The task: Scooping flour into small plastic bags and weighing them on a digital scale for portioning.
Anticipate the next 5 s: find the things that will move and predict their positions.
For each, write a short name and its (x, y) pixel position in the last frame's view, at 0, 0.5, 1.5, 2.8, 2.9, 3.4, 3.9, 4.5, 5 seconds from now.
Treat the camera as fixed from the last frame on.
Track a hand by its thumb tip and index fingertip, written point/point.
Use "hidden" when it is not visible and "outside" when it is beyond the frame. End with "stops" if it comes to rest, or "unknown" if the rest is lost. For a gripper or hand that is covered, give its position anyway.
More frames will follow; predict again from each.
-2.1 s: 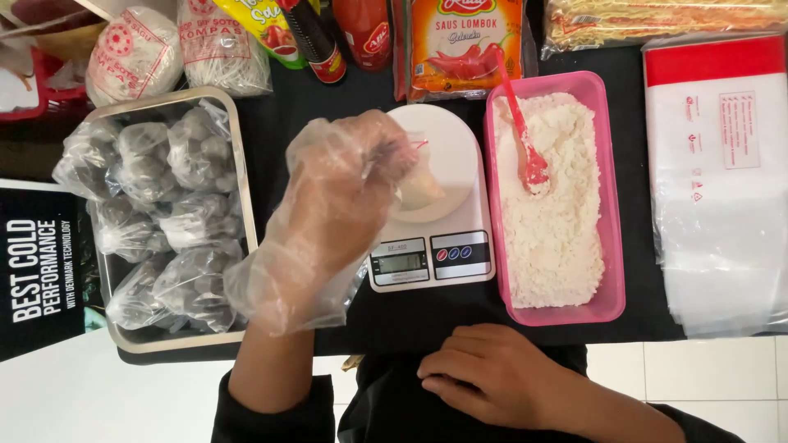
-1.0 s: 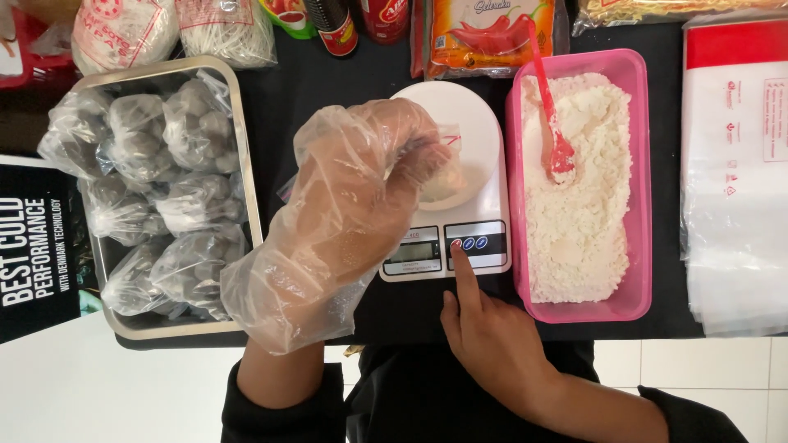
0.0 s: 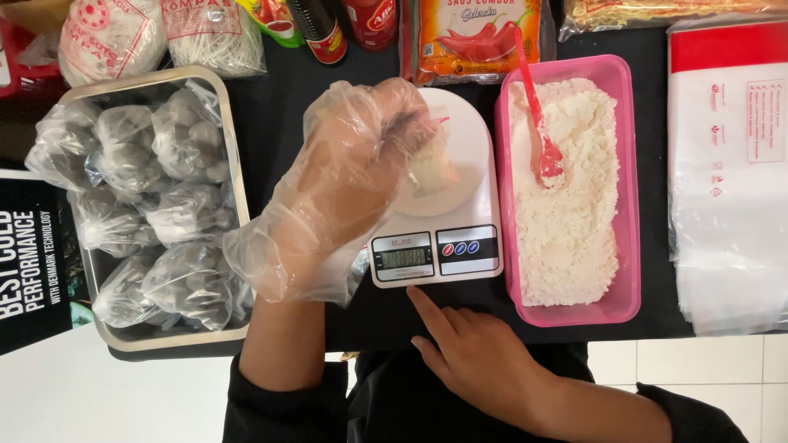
small clear zip bag of flour: (428, 162) (430, 158) (430, 154) (418, 148) (418, 148) (418, 148) (427, 152) (454, 153) (619, 160)
left hand: (431, 122)/(418, 143) (409, 121)/(410, 140) (423, 103)/(415, 111) (361, 76)/(356, 78) (360, 77)/(358, 76) (372, 88)/(362, 87) (417, 107)/(405, 111) (460, 129)/(424, 156) (662, 158)/(605, 169)
right hand: (416, 342)/(413, 289) (416, 342)/(401, 296) (416, 338)/(399, 305) (411, 339)/(399, 304) (411, 338)/(399, 303) (412, 339)/(398, 303) (412, 339)/(400, 302) (503, 414)/(487, 376) (545, 239)/(640, 71)

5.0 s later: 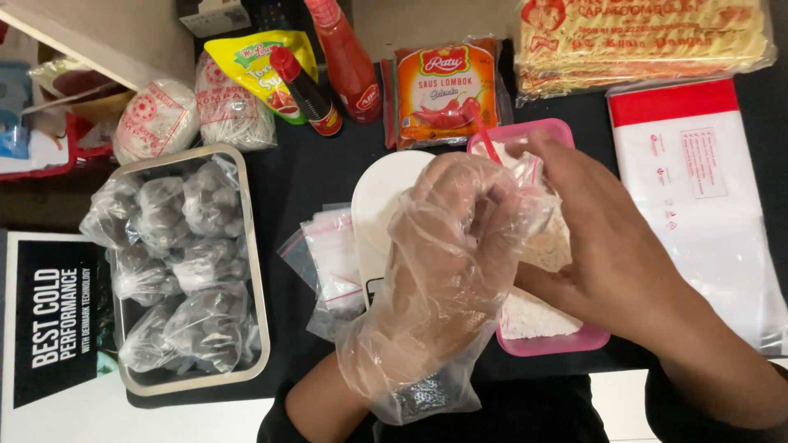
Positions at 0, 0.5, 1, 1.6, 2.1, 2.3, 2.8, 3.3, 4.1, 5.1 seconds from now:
small clear zip bag of flour: (529, 199) (554, 214) (564, 207) (570, 191) (570, 199) (575, 202) (552, 193) (580, 199) (587, 181) (581, 175)
red plastic spoon: (490, 146) (490, 146) (490, 146) (490, 146) (490, 146) (490, 146) (490, 146) (490, 146) (490, 146) (516, 167)
left hand: (525, 197)/(509, 206) (536, 196)/(521, 193) (541, 195)/(540, 199) (558, 191)/(545, 196) (571, 216)/(561, 167) (582, 217)/(589, 193) (538, 221)/(560, 200) (554, 235)/(563, 192) (478, 159)/(443, 112) (509, 128)/(504, 127)
right hand: (501, 267)/(534, 136) (517, 239)/(525, 167) (517, 237)/(534, 170) (530, 217)/(556, 166) (530, 230)/(552, 157) (528, 234)/(548, 167) (512, 224)/(544, 154) (539, 211)/(574, 141) (552, 203)/(580, 138) (556, 195)/(571, 134)

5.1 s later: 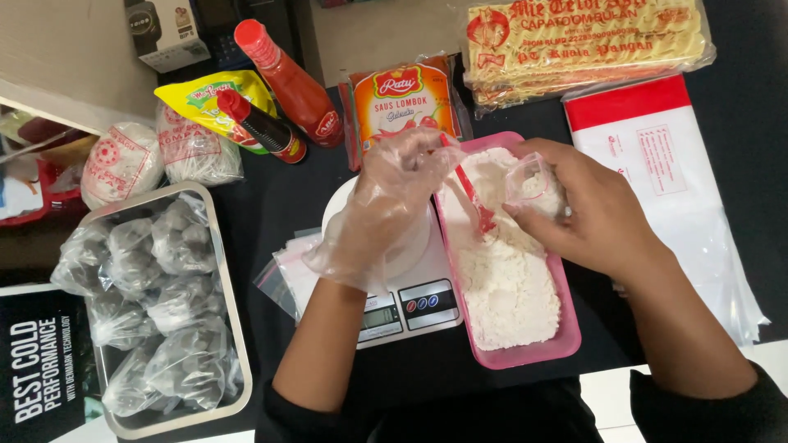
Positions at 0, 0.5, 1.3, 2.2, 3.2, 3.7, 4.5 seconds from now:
small clear zip bag of flour: (534, 188) (532, 189) (535, 202) (537, 215) (533, 214) stops
red plastic spoon: (468, 188) (452, 223) (453, 204) (436, 207) (429, 203) (458, 193) (451, 195)
left hand: (454, 153)/(453, 149) (446, 218)/(454, 218) (412, 197)/(429, 204) (369, 193)/(398, 200) (354, 194)/(379, 201) (377, 220)/(406, 226) (350, 251)/(381, 252)
right hand: (512, 210)/(522, 149) (507, 214)/(524, 139) (511, 224)/(522, 162) (510, 233)/(517, 175) (504, 231)/(509, 173) (495, 241)/(504, 182) (500, 237)/(513, 178)

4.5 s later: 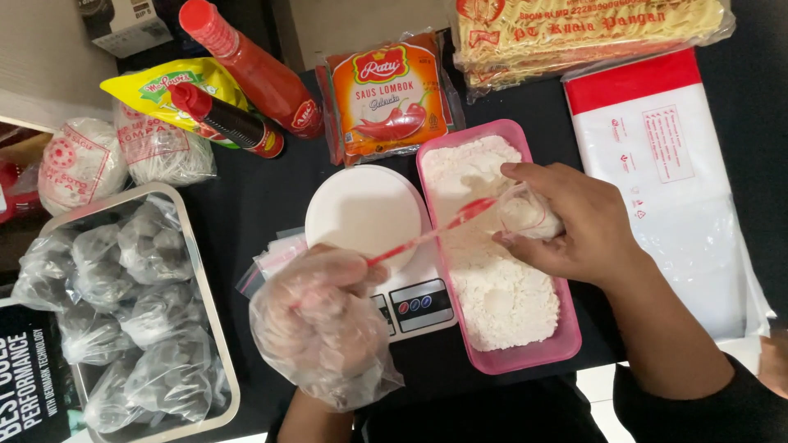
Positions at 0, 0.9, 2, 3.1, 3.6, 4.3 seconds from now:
red plastic spoon: (437, 231) (418, 219) (402, 211) (472, 243) (427, 231) (406, 216)
left hand: (323, 282)/(363, 269) (357, 191)/(383, 203) (321, 195)/(350, 201) (413, 309)/(415, 282) (388, 219)/(397, 220) (344, 189)/(368, 198)

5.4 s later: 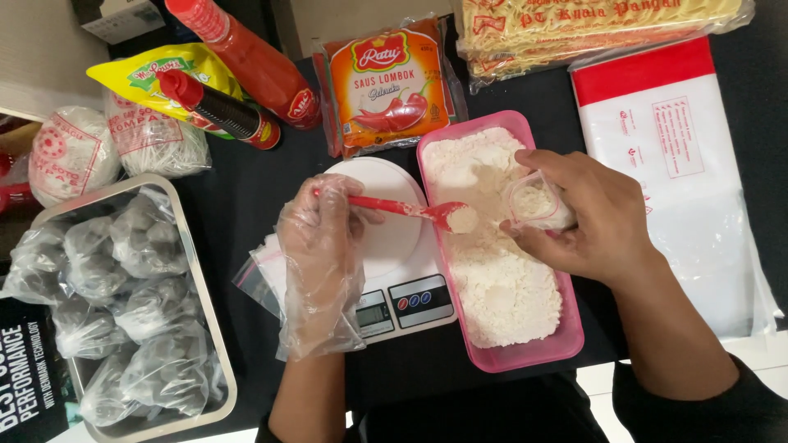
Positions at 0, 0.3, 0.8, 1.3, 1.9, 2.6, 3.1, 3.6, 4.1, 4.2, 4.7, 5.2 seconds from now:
small clear zip bag of flour: (538, 204) (537, 203) (533, 207) (535, 205) (527, 209) (544, 221) (545, 216) (558, 206) stops
red plastic spoon: (404, 208) (401, 207) (397, 204) (395, 200) (403, 207) (510, 261) (426, 237) (432, 218) (416, 211) (416, 211) (412, 210) (405, 209)
left hand: (335, 180)/(360, 188) (332, 179)/(358, 187) (324, 181)/(350, 186) (327, 178)/(351, 186) (308, 195)/(344, 205) (487, 331)/(471, 320) (316, 301)/(326, 271) (394, 198)/(405, 207) (350, 183)/(373, 195) (349, 183)/(374, 195) (348, 183)/(372, 194) (335, 182)/(362, 191)
right hand: (505, 220)/(525, 162) (503, 218)/(524, 161) (500, 218)/(517, 165) (501, 218)/(518, 164) (495, 223)/(508, 170) (496, 245)/(533, 180) (506, 231)/(541, 172) (524, 227)/(566, 150) (524, 227)/(563, 155) stops

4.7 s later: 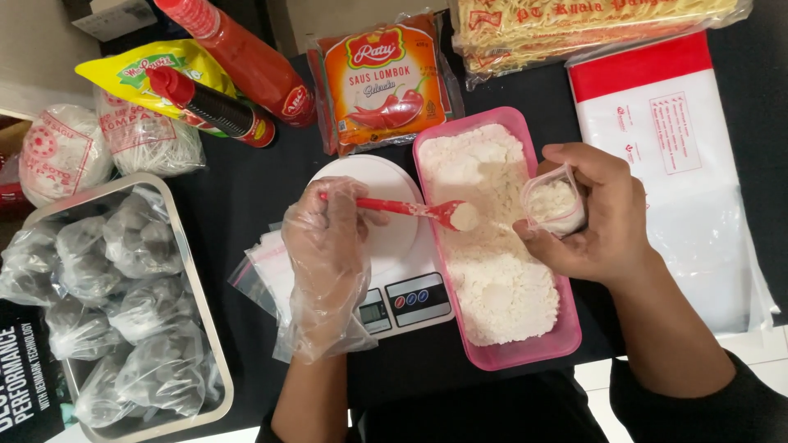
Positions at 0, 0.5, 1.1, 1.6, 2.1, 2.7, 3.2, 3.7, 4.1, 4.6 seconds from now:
small clear zip bag of flour: (553, 204) (550, 206) (530, 212) (539, 211) (558, 193) (559, 201) (541, 216) (515, 224) (502, 225) (516, 227)
red plastic spoon: (406, 209) (400, 208) (398, 209) (482, 248) (425, 230) (433, 224) stops
left hand: (342, 182)/(366, 193) (329, 181)/(356, 190) (296, 192)/(327, 203) (446, 255)/(443, 241) (361, 241)/(378, 245) (459, 257)/(456, 229) (501, 245)/(525, 219) (466, 218)/(489, 228) (468, 211)/(468, 229) (503, 242)/(498, 219)
right hand: (520, 225)/(557, 153) (518, 226)/(555, 155) (496, 230)/(522, 169) (551, 233)/(534, 172) (592, 197)/(570, 162) (592, 205)/(568, 170) (598, 242)/(543, 182) (552, 209)/(552, 209) (544, 201)/(542, 203) (562, 207)/(559, 201)

